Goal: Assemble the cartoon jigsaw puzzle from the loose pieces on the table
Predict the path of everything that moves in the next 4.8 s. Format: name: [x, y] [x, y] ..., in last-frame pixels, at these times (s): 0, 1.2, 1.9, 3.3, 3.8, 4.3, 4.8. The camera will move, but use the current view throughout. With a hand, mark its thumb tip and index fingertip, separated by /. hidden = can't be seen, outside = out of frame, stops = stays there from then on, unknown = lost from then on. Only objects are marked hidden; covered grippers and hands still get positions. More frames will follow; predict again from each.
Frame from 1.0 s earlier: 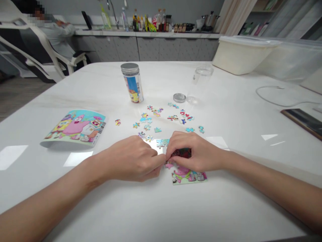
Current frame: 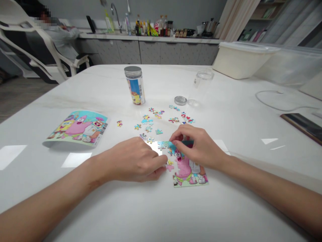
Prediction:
pink puzzle piece with yellow patch: [170, 166] [169, 167] [170, 172] [169, 168] [172, 168] [174, 170] [175, 171]
left hand: [162, 163]/[152, 166] [161, 167]/[156, 166] [158, 170]/[162, 170] [160, 165]/[160, 165] [166, 168]/[165, 167] [167, 169]/[166, 172] [166, 174]/[169, 176]

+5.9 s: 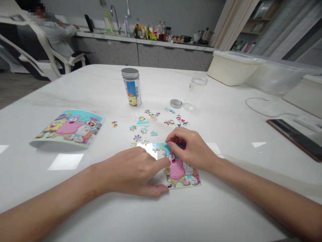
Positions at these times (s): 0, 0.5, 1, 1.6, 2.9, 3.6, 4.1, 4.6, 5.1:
pink and yellow puzzle piece: [153, 118] [153, 118] [153, 118] [153, 118] [153, 118] [153, 118] [153, 118] [154, 120] [163, 136]
left hand: [162, 184]/[160, 171] [154, 148]/[153, 142] [156, 154]/[152, 147] [154, 152]/[151, 144] [152, 143]/[147, 139] [149, 145]/[148, 144] [149, 145]/[149, 146] [149, 144]/[147, 145] [149, 144]/[147, 143]
right hand: [171, 143]/[167, 145] [179, 128]/[175, 129] [176, 134]/[172, 135] [186, 131]/[181, 123] [186, 132]/[178, 131] [179, 136]/[173, 137] [167, 122]/[162, 121] [158, 122]/[157, 123] [166, 137]/[163, 138]

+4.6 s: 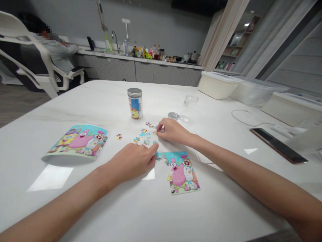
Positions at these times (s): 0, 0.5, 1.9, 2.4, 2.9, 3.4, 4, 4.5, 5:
pink and yellow puzzle piece: [155, 132] [165, 146] [168, 164] [169, 166] [170, 169] stops
left hand: [152, 154]/[150, 155] [152, 154]/[150, 153] [161, 164]/[160, 161] [162, 168]/[162, 167] [163, 186]/[164, 193] [163, 185]/[163, 191] [161, 186]/[163, 190] [158, 186]/[163, 188] [148, 147]/[145, 149]
right hand: [159, 133]/[158, 134] [168, 147]/[164, 148] [172, 167]/[171, 162] [172, 168]/[166, 168] [172, 167]/[167, 171] [173, 166]/[171, 169] [179, 167]/[175, 176] [180, 147]/[175, 152] [184, 129]/[182, 131]

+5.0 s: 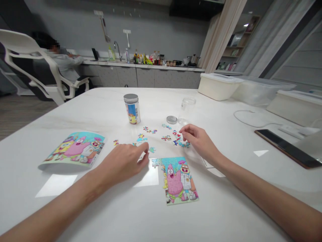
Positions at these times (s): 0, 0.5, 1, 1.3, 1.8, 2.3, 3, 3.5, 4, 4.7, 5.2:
yellow and white cartoon-eye puzzle piece: hidden [145, 158] [145, 158] [144, 159] [156, 173] [156, 179] [160, 179] stops
left hand: [145, 153]/[143, 154] [125, 136]/[126, 139] [145, 159]/[146, 158] [143, 159]/[142, 158] [152, 175]/[154, 172] [151, 180]/[154, 175] [156, 180]/[159, 177] [159, 178]/[159, 182] [162, 178]/[150, 190] [161, 179]/[149, 192] [156, 179]/[156, 184]
right hand: [182, 133]/[180, 135] [176, 148]/[174, 151] [174, 152]/[171, 155] [174, 153]/[171, 156] [171, 163]/[164, 166] [171, 163]/[162, 165] [171, 168]/[160, 168] stops

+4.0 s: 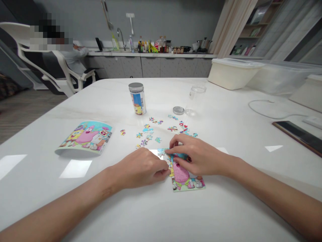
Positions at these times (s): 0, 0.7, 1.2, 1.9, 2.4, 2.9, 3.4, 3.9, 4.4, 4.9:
yellow puzzle piece: [138, 147] [138, 147] [138, 147] [138, 147] [138, 147] [138, 149] [139, 151] [140, 153] [140, 153] [143, 152]
left hand: [168, 166]/[156, 177] [167, 167]/[155, 179] [161, 167]/[162, 172] [154, 147]/[151, 149] [125, 114]/[117, 117] [137, 151]/[138, 146] [138, 154]/[140, 150] [133, 152]/[140, 149] [135, 154]/[139, 151] [142, 157]/[140, 152]
right hand: [176, 157]/[166, 157] [177, 158]/[166, 157] [177, 158]/[167, 159] [179, 151]/[167, 149] [194, 124]/[190, 122] [189, 127]/[188, 125] [189, 128]/[187, 126] [188, 128]/[187, 127] stops

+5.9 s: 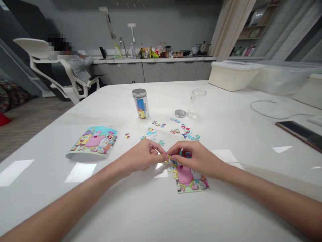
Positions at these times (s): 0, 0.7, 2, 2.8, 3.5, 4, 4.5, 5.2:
yellow puzzle piece: [169, 159] [164, 165] [166, 170] stops
left hand: [173, 161]/[165, 161] [163, 165]/[160, 167] [164, 176]/[163, 168] [161, 174]/[165, 173] [161, 173]/[166, 178] [161, 172]/[161, 181] [160, 172]/[164, 178] [161, 173]/[154, 183]
right hand: [171, 156]/[168, 159] [175, 167]/[170, 171] [180, 169]/[177, 175] stops

